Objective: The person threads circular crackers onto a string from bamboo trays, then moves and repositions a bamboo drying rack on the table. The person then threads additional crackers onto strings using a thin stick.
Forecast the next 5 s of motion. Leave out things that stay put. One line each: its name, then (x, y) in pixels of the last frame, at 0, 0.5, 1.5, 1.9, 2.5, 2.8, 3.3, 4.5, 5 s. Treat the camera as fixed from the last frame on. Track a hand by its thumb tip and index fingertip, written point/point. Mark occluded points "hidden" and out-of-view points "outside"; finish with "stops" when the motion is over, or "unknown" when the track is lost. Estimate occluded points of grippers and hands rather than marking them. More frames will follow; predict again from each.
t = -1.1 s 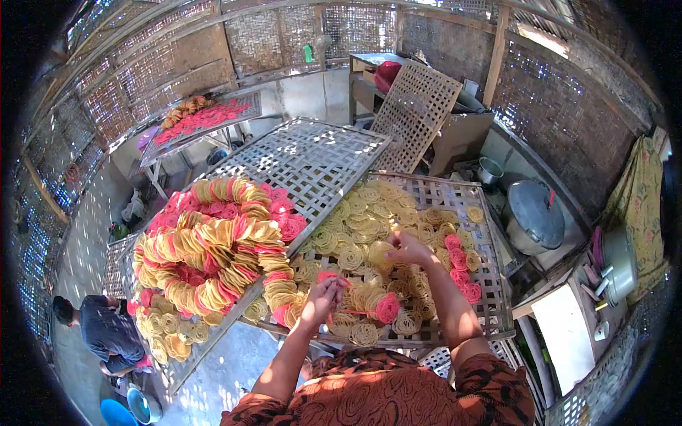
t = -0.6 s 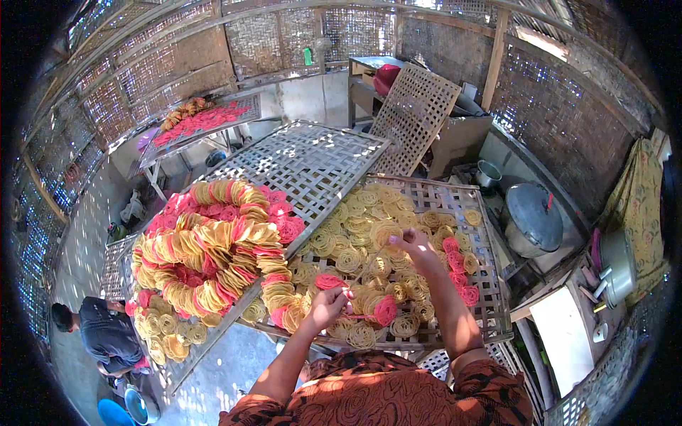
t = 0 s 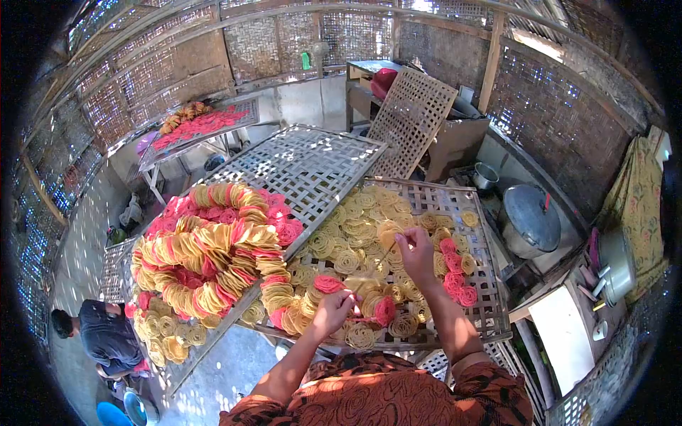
thin threading stick with string: (375, 265) (380, 265) (374, 269) (363, 277) (326, 290) (332, 286) (337, 280) (384, 258) (379, 243)
small stack of yellow crackers: (389, 234) (398, 236) (390, 245) (372, 262) (332, 284) (337, 278) (342, 271) (376, 269) (366, 259)
small stack of yellow crackers: hidden hidden hidden hidden (392, 251) (390, 250) (375, 268) (405, 227) (370, 252)
left hand: (352, 298)/(358, 298) (355, 298)/(359, 301) (351, 301)/(354, 303) (346, 297)/(352, 298) (331, 294)/(337, 292) (337, 289)/(344, 289) (339, 283)/(346, 282) (367, 277)/(372, 281) (357, 271)/(364, 272)
right hand: (400, 235)/(406, 236) (405, 235)/(415, 240) (399, 241)/(403, 243) (390, 251)/(389, 252) (389, 255)/(391, 239) (392, 258)/(400, 239) (379, 275)/(379, 250) (411, 241)/(416, 225) (404, 242)/(413, 231)

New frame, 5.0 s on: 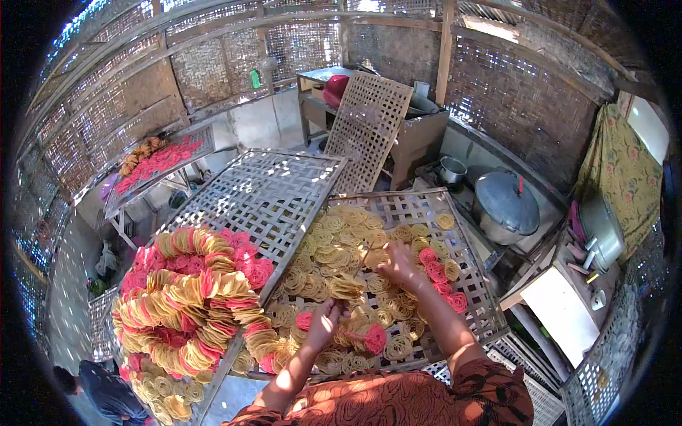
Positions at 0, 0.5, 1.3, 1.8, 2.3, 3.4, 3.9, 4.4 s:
thin threading stick with string: (355, 272) (330, 276) (370, 279) (379, 280) (380, 281) (383, 275) (381, 264) (405, 258)
small stack of yellow crackers: (344, 291) (327, 284) (354, 296) (360, 299) (363, 299) (362, 295) (361, 287) hidden
small stack of yellow crackers: (347, 283) (329, 276) (358, 289) (365, 292) (367, 292) (366, 287) (365, 281) hidden
small stack of yellow crackers: (376, 259) (358, 282) (397, 250) (399, 253) (372, 287) (370, 282) (370, 275) hidden
small stack of pink crackers: (436, 274) (436, 274) (436, 274) (436, 274) (439, 273) (404, 250) (377, 267) (400, 279)
left hand: (337, 306)/(345, 304) (325, 299)/(332, 299) (348, 308)/(353, 310) (355, 311)/(359, 313) (352, 310)/(358, 312) (357, 306)/(361, 308) (355, 303)/(362, 299) (396, 279)/(393, 248)
right hand: (381, 262)/(389, 249) (356, 283)/(361, 268) (397, 257)/(394, 244) (400, 264)/(401, 249) (435, 275)/(438, 259) (407, 256)/(411, 236) (396, 253)/(390, 245) (411, 245)/(407, 245)

